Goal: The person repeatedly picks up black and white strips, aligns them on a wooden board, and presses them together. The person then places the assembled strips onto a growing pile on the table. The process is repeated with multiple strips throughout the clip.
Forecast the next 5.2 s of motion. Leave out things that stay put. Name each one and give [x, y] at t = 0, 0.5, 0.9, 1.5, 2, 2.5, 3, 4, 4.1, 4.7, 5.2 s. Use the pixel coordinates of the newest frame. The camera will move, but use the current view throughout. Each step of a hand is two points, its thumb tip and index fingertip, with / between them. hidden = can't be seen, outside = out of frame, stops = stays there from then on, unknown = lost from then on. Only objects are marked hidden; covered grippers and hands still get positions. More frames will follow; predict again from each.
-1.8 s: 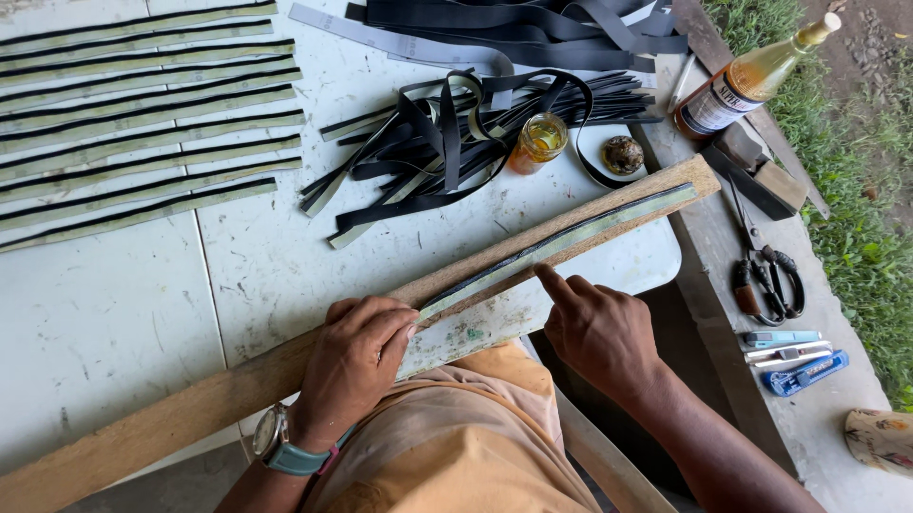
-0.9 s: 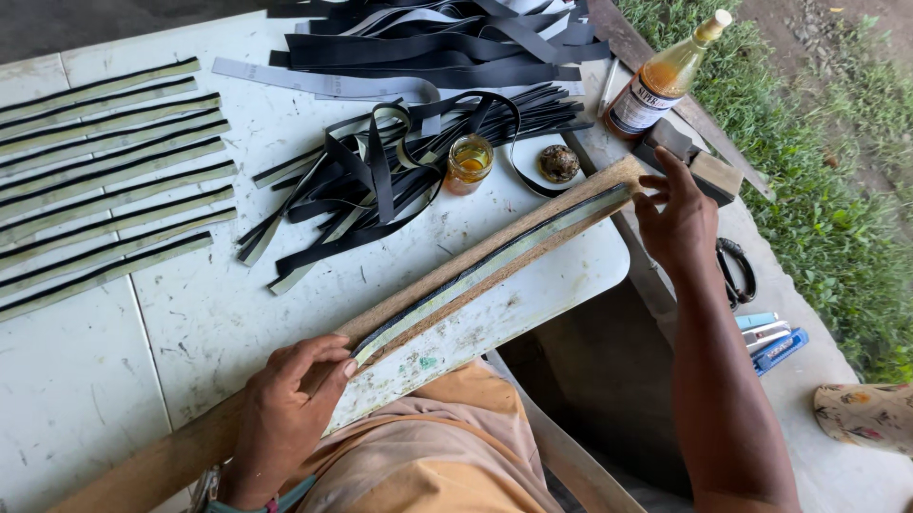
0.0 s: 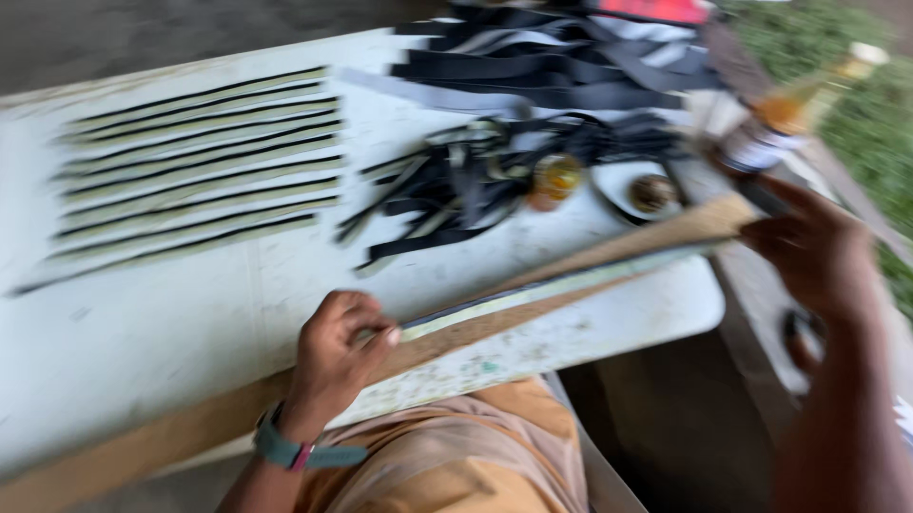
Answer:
black and pale green strip: [556, 285] [241, 272] [162, 262] [201, 264] stops
black and pale green strip: hidden hidden hidden hidden hidden hidden [581, 118] [574, 52] [641, 12] [610, 259] [601, 263]
left hand: [396, 334]/[379, 305] [28, 314]/[1, 288] outside outside [117, 193]/[116, 178] [511, 161]/[517, 167] [579, 121]/[585, 112] [641, 37]/[646, 17] [642, 28]/outside [461, 316]/[464, 304] [461, 317]/[459, 311]
right hand: [751, 236]/[767, 182] [405, 227]/[402, 187] [311, 207]/[308, 182] [323, 207]/[310, 166] [533, 90]/[532, 35] [634, 155]/[695, 83] [615, 163]/[689, 44] outside outside [801, 194]/[828, 159] [768, 197]/[804, 160]

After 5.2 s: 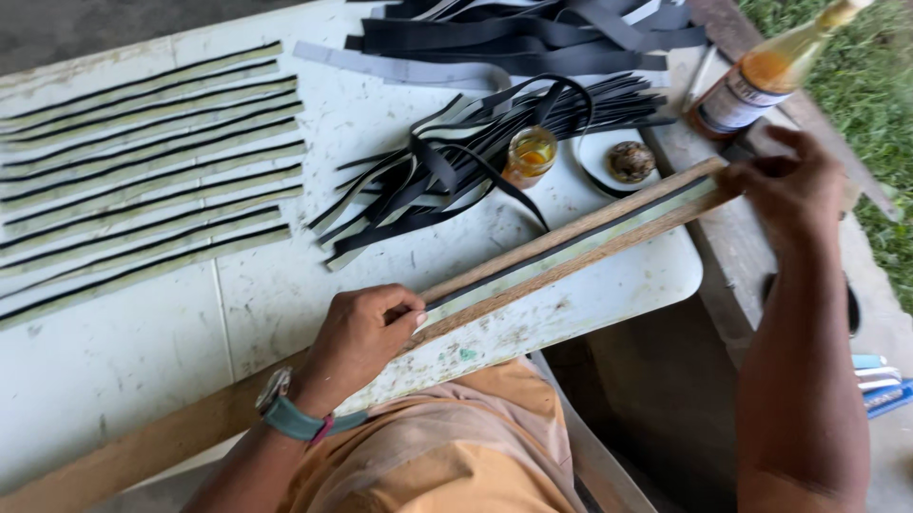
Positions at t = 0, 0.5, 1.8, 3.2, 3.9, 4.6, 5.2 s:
left hand: [421, 314]/[420, 307] [428, 313]/[441, 289] [428, 313]/[426, 298] [425, 321]/[415, 303] [413, 324]/[414, 319] [423, 322]/[424, 313] [426, 316]/[425, 305]
right hand: [738, 173]/[774, 133] [509, 316]/[463, 249] [612, 158]/[560, 142] [728, 225]/[723, 168] [697, 255]/[677, 188] [594, 155]/[547, 147] [614, 186]/[561, 167]

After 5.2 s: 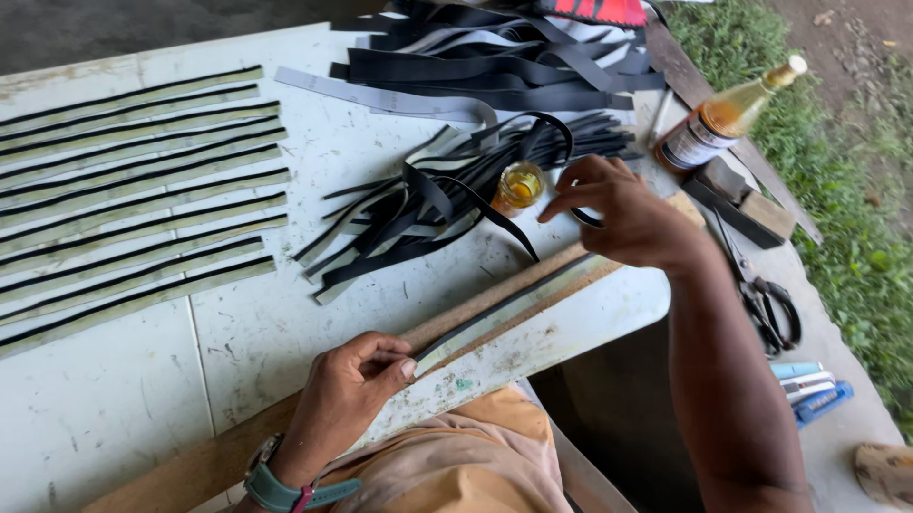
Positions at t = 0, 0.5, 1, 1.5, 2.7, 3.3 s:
left hand: [411, 366]/[407, 352] [414, 367]/[404, 343] [414, 363]/[406, 339] [413, 358]/[409, 340] [412, 357]/[400, 333] [388, 348]/[374, 319]
right hand: [592, 235]/[545, 215] [618, 342]/[606, 251] [571, 364]/[567, 265] [562, 226]/[557, 199] [515, 407]/[507, 298] [459, 421]/[445, 337]

